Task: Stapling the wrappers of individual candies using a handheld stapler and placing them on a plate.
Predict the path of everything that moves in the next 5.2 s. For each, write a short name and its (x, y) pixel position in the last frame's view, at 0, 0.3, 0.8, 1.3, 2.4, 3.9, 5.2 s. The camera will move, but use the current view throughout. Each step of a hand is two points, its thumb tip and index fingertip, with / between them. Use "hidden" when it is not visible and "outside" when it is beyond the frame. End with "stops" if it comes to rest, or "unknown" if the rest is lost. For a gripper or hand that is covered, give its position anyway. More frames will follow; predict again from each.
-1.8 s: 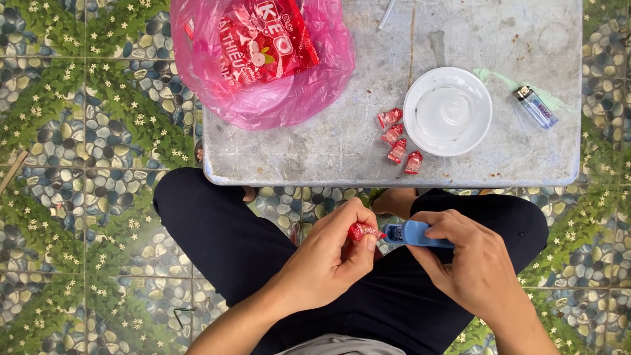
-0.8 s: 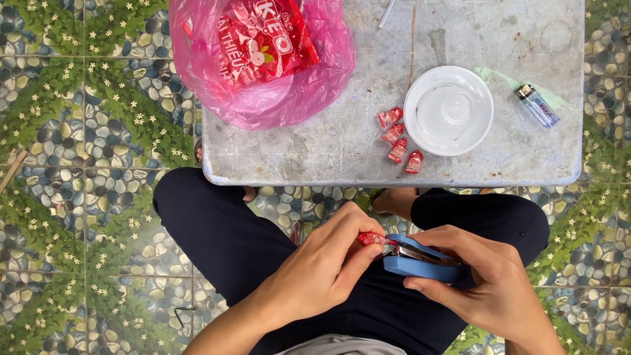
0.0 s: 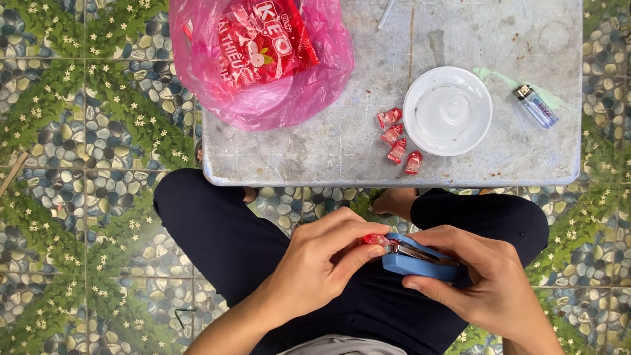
blue handheld stapler: (421, 257) (420, 258) (426, 258) (424, 257) (424, 257) (431, 197) (489, 188)
red wrapped candy: (376, 241) (377, 241) (385, 244) (386, 244) (379, 243) (332, 194) (370, 145)
left hand: (381, 248)/(390, 228) (380, 249)/(391, 226) (377, 249)/(395, 223) (378, 251)/(394, 224) (400, 275)/(400, 224) (325, 205)/(325, 190) (371, 154)/(357, 142)
right hand: (408, 287)/(411, 242) (407, 285)/(409, 241) (408, 283)/(414, 243) (407, 282)/(414, 243) (405, 276)/(414, 240) (437, 208)/(440, 179) (498, 205)/(498, 199)

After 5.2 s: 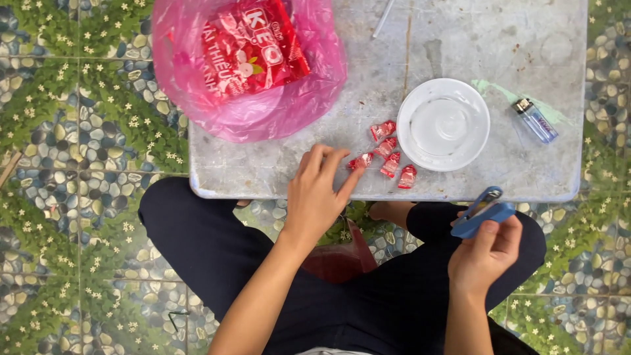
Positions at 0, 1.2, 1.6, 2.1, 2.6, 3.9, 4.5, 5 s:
blue handheld stapler: (482, 213) (554, 122) stops
red wrapped candy: (361, 161) (354, 154) (415, 132) (462, 93) (460, 95) (457, 96) (451, 99) (451, 99)
red wrapped candy: (390, 165) (390, 165) (390, 165) (390, 165) (390, 165) (390, 165) (390, 165) (411, 173)
red wrapped candy: (407, 177) (413, 172) (488, 143) (490, 103) (482, 102) stops
left hand: (362, 170)/(347, 157) (355, 160)/(354, 154) (419, 136)/(428, 120) (467, 96)/(468, 93) (466, 98)/(466, 97) (466, 101)/(462, 99) (468, 105)/(463, 109) (465, 106)/(460, 109)
right hand: (493, 222)/(494, 214) (403, 181)/(430, 177) (482, 152)/(491, 149) (489, 108)/(480, 97) (462, 105)/(462, 103) (480, 112)/(503, 87) (448, 153)/(454, 154) (412, 180)/(420, 173)

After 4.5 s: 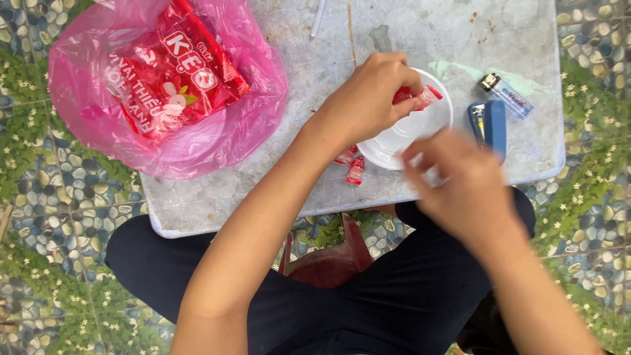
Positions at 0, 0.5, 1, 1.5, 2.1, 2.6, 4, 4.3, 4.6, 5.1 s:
red wrapped candy: hidden hidden hidden hidden hidden hidden hidden hidden (348, 174) (395, 142)
red wrapped candy: (346, 156) (346, 156) (346, 156) (346, 156) (359, 165) (369, 172) (409, 129) stops
red wrapped candy: (355, 171) (375, 181) (426, 119) (423, 114) (428, 116) stops
left hand: (420, 101)/(416, 105) (418, 101)/(414, 105) (418, 101)/(415, 105) (417, 110)/(413, 106) (413, 109)/(410, 103) (415, 107)/(410, 103) (404, 109)/(408, 103) (402, 106)/(407, 105) (407, 111)/(412, 98) (401, 108)/(403, 109)
right hand: (404, 159)/(409, 161) (375, 189)/(380, 182) (428, 128)/(440, 115) (420, 116)/(443, 102) (368, 169)/(356, 169) (360, 189)/(366, 171) (371, 178)/(367, 176) (351, 153)/(342, 161) (358, 175)/(356, 173) (392, 146)/(392, 150)

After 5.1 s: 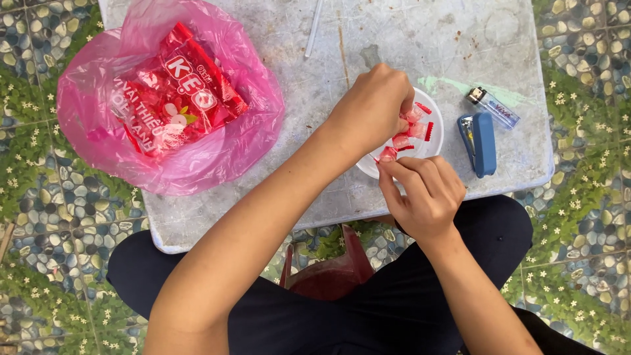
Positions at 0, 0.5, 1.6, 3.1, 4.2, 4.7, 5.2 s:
red wrapped candy: hidden hidden (400, 112) (401, 119) (390, 120) (390, 120) (381, 136)
red wrapped candy: (387, 155) (388, 149) (388, 139) (388, 139) (379, 144) (379, 144) (313, 169)
red wrapped candy: (402, 141) (402, 139) (404, 145) (400, 151) (400, 151) (400, 151) (386, 157)
red wrapped candy: (420, 130) (420, 130) (421, 135) (308, 178) stops
red wrapped candy: (418, 111) (418, 111) (419, 112) (418, 116) (410, 119) (410, 119) (398, 131)
left hand: (394, 122)/(395, 123) (395, 118)/(392, 125) (393, 123)/(394, 133) (441, 90)/(384, 124) (380, 184)/(367, 108) (378, 185)/(375, 118) (389, 157)/(389, 150)
right hand: (385, 159)/(385, 162) (389, 138)/(391, 157) (398, 153)/(414, 118) (399, 160)/(423, 113) (406, 168)/(460, 103) (396, 191)/(448, 103) (395, 140)/(401, 127)

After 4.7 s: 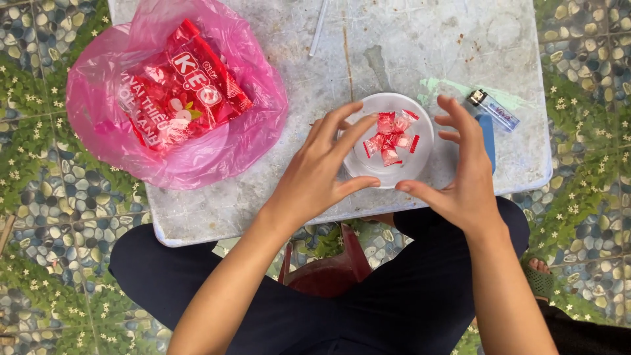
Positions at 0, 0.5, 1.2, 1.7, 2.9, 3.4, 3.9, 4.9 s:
red wrapped candy: (386, 122) (383, 133) (269, 167) (271, 160) stops
red wrapped candy: (374, 145) (311, 166) (262, 182) (265, 174) stops
red wrapped candy: (390, 156) (388, 154) (252, 194) (259, 186) stops
red wrapped candy: (405, 120) (400, 129) (315, 161) (401, 126) (393, 128) (388, 126) stops
left hand: (379, 182)/(378, 116) (390, 155)/(391, 148) (270, 180)/(252, 167) (393, 157)/(375, 124) (397, 156)/(386, 134) (395, 158)/(385, 138) (395, 158)/(387, 131) (396, 160)/(376, 132)
right hand: (397, 188)/(450, 103) (396, 139)/(403, 125) (321, 162)/(314, 155) (402, 127)/(405, 120) (394, 131)/(396, 125) (394, 127)/(399, 127) (392, 122)/(397, 121) (391, 127)/(396, 124)

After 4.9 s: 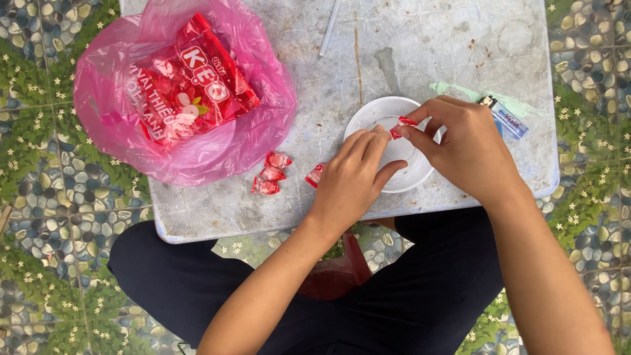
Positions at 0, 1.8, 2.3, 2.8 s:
red wrapped candy: (402, 127) (381, 216) stops
right hand: (402, 131)/(407, 128) (385, 214)/(385, 203) stops

